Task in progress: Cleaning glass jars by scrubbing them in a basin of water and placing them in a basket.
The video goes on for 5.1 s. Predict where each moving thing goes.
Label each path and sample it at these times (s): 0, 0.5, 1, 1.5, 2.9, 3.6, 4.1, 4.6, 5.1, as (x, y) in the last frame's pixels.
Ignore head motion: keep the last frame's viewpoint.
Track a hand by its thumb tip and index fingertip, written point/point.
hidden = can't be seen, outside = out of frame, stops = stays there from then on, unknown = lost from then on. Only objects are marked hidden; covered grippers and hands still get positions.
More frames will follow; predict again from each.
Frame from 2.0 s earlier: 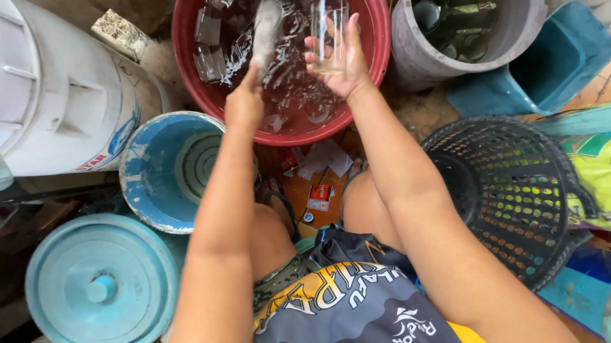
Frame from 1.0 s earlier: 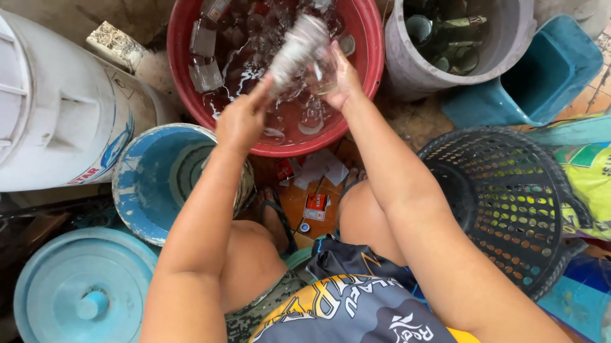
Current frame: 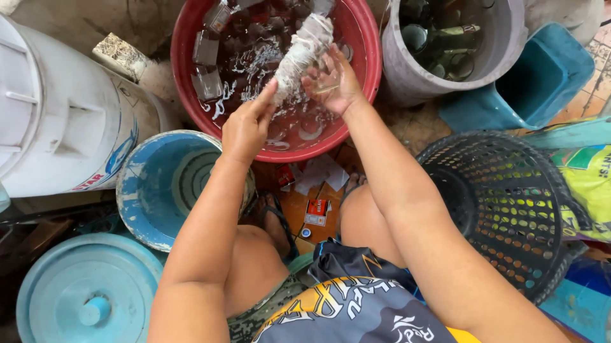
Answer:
bottle brush wrapped in white cloth: (296, 63) (260, 98) (305, 77) (288, 50) (308, 84) (280, 87) (313, 72) (306, 82) (272, 71)
clear glass jar: (323, 69) (326, 48) (332, 62) (326, 59) (334, 65) (333, 53) (333, 60) (336, 51) (337, 46)
left hand: (274, 111)/(279, 86) (247, 125)/(253, 102) (280, 111)/(279, 87) (274, 96)/(273, 71) (275, 121)/(285, 98) (263, 109)/(265, 94) (284, 108)/(288, 86) (278, 112)/(281, 90) (255, 105)/(257, 85)
right hand: (334, 49)/(314, 53) (350, 41)/(319, 46) (354, 37)/(325, 48) (344, 40)/(320, 45) (346, 44)/(327, 54) (351, 48)/(325, 40) (346, 38)/(315, 51) (354, 39)/(322, 47) (357, 45)/(331, 49)

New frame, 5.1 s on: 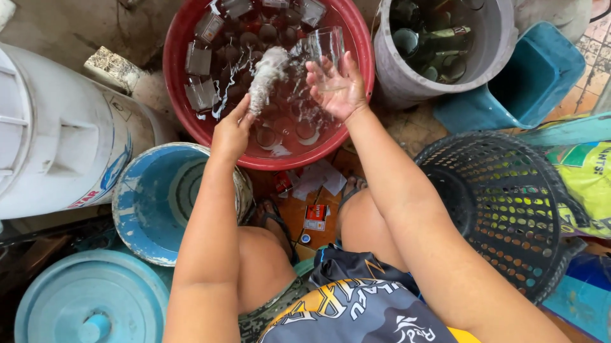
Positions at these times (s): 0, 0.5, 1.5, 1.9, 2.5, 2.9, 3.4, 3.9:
bottle brush wrapped in white cloth: (264, 84) (265, 105) (293, 92) (286, 81) (272, 109) (233, 138) (235, 125) (230, 119)
clear glass jar: (327, 57) (318, 55) (326, 70) (311, 71) (303, 87) (305, 83) (327, 83) hidden
left hand: (248, 118)/(249, 98) (250, 128)/(251, 113) (273, 109)/(272, 111) (245, 106)/(276, 84) (233, 143)/(250, 124) (221, 182)/(220, 156) (219, 166)/(219, 144) (214, 146)/(210, 134)
right hand: (347, 56)/(321, 60) (344, 57)/(332, 59) (337, 56)/(322, 43) (333, 52)/(317, 61) (316, 59)/(319, 59) (288, 87)/(309, 56) (342, 89)/(331, 82) unknown

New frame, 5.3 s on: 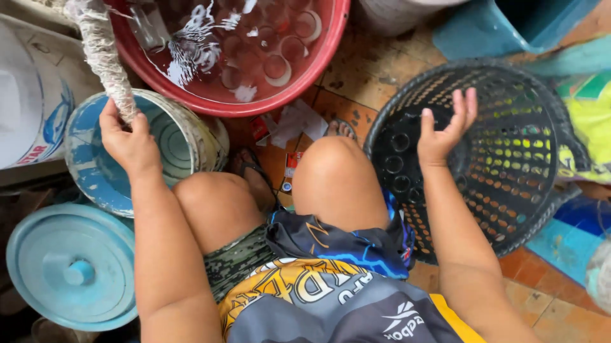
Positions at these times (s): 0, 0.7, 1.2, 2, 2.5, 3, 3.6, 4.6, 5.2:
bottle brush wrapped in white cloth: (105, 59) (114, 76) (137, 60) (141, 60) (203, 32) (202, 34) (132, 40) stops
clear glass jar: (276, 69) (276, 69) (276, 69) (274, 67) (268, 73) (240, 47) (176, 27) (170, 29) (175, 43)
red and white wet label: (244, 92) (244, 92) (244, 92) (244, 92) (244, 92) (244, 92) (244, 92) (227, 81) (257, 61)
left hand: (137, 113)/(113, 95) (134, 112)/(108, 92) (148, 109)/(127, 79) (152, 110)/(135, 76) (226, 73)/(217, 54) (250, 77)/(222, 47) (195, 48)/(150, 38) (187, 48)/(149, 40) (191, 48)/(142, 36)
right hand: (431, 108)/(457, 92) (308, 71)/(304, 67) (282, 76)/(284, 65) (279, 70)/(283, 66) (276, 68)/(282, 69) (257, 34)/(263, 35) (258, 66)/(259, 69) (229, 84)/(232, 81) (250, 51)/(256, 48)

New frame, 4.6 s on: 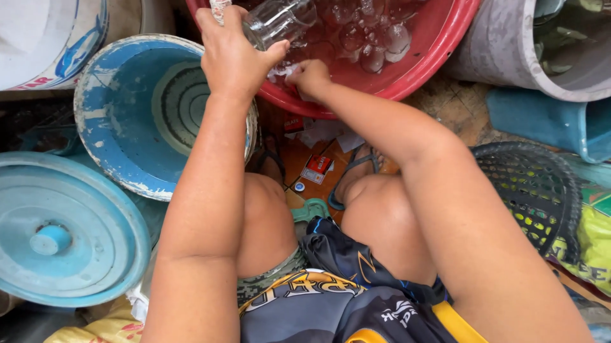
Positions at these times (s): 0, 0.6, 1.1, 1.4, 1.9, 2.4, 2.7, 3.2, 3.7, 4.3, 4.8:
bottle brush wrapped in white cloth: (220, 8) (230, 12) (240, 16) (246, 19) (315, 79) (338, 64) (375, 25) (319, 12) (320, 55) (367, 93) (318, 56)
clear glass jar: (280, 19) (276, 36) (281, 38) (312, 30) (438, 41) (439, 21) (384, 45) (401, 22) (415, 34) (375, 45) (400, 36)
red and white wet label: (283, 72) (337, 75) (328, 150) stops
left hand: (285, 46)/(245, 19) (287, 46)/(238, 10) (290, 49)/(245, 11) (313, 59)/(274, 24) (278, 98)/(296, 76) (296, 123)/(298, 81) (307, 105)/(332, 64) (281, 98)/(297, 55) (282, 123)/(288, 82) (287, 144)/(330, 117) (238, 116)/(290, 84)
right hand: (288, 80)/(294, 80) (345, 71)/(356, 72) (327, 160)/(326, 141) (330, 72)/(315, 61) (463, 45)/(422, 12) (492, 21)/outside (431, 14)/(371, 21) (440, 8)/outside (458, 6)/(401, 6) outside (438, 5)/(399, 8)

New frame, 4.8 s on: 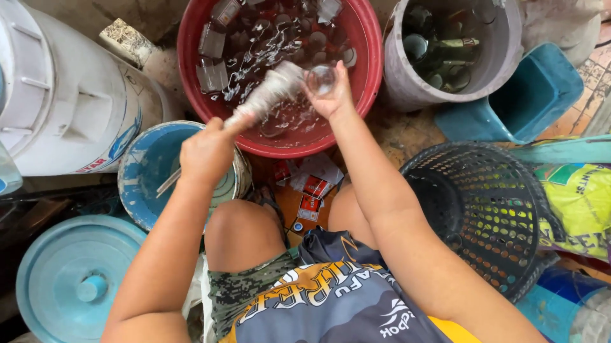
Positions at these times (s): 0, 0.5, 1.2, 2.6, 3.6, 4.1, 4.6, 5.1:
bottle brush wrapped in white cloth: (264, 97) (274, 129) (217, 64) (286, 98) (205, 66) (220, 69) (230, 72) (224, 77)
clear glass jar: (322, 80) (323, 51) (299, 54) (322, 77) (308, 106) (294, 117) (320, 100) hidden
left hand: (222, 143)/(251, 117) (253, 142)/(264, 128) (169, 78)/(179, 62) (240, 118)/(246, 104) (214, 108)/(201, 94) (226, 101)/(216, 89) (237, 104)/(227, 92) (231, 110)/(232, 112)
right hand: (338, 58)/(317, 66) (334, 54)/(311, 46) (326, 64)/(310, 53) (344, 52)/(315, 61) (308, 102)/(323, 90) (296, 119)/(307, 101) (309, 111)/(300, 91) unknown

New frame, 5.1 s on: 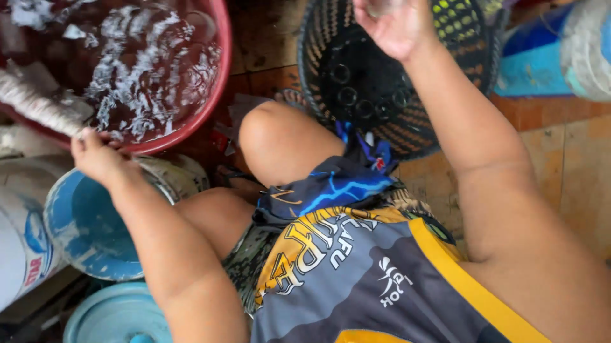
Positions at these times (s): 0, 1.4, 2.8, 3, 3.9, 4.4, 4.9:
bottle brush wrapped in white cloth: (43, 108) (47, 119) (62, 102) (66, 96) (61, 116) (40, 115) (148, 147)
clear glass jar: hidden hidden (199, 58) (191, 63) (92, 93) (68, 96) (101, 105)
white rectangular paper label: hidden hidden hidden hidden (149, 90) (189, 88) (129, 84)
left hand: (91, 132)/(92, 134) (86, 141)/(84, 139) (91, 118)/(63, 116) (106, 115)/(63, 102) (116, 104)/(105, 107) (86, 99)/(92, 104) (98, 94)/(88, 92)

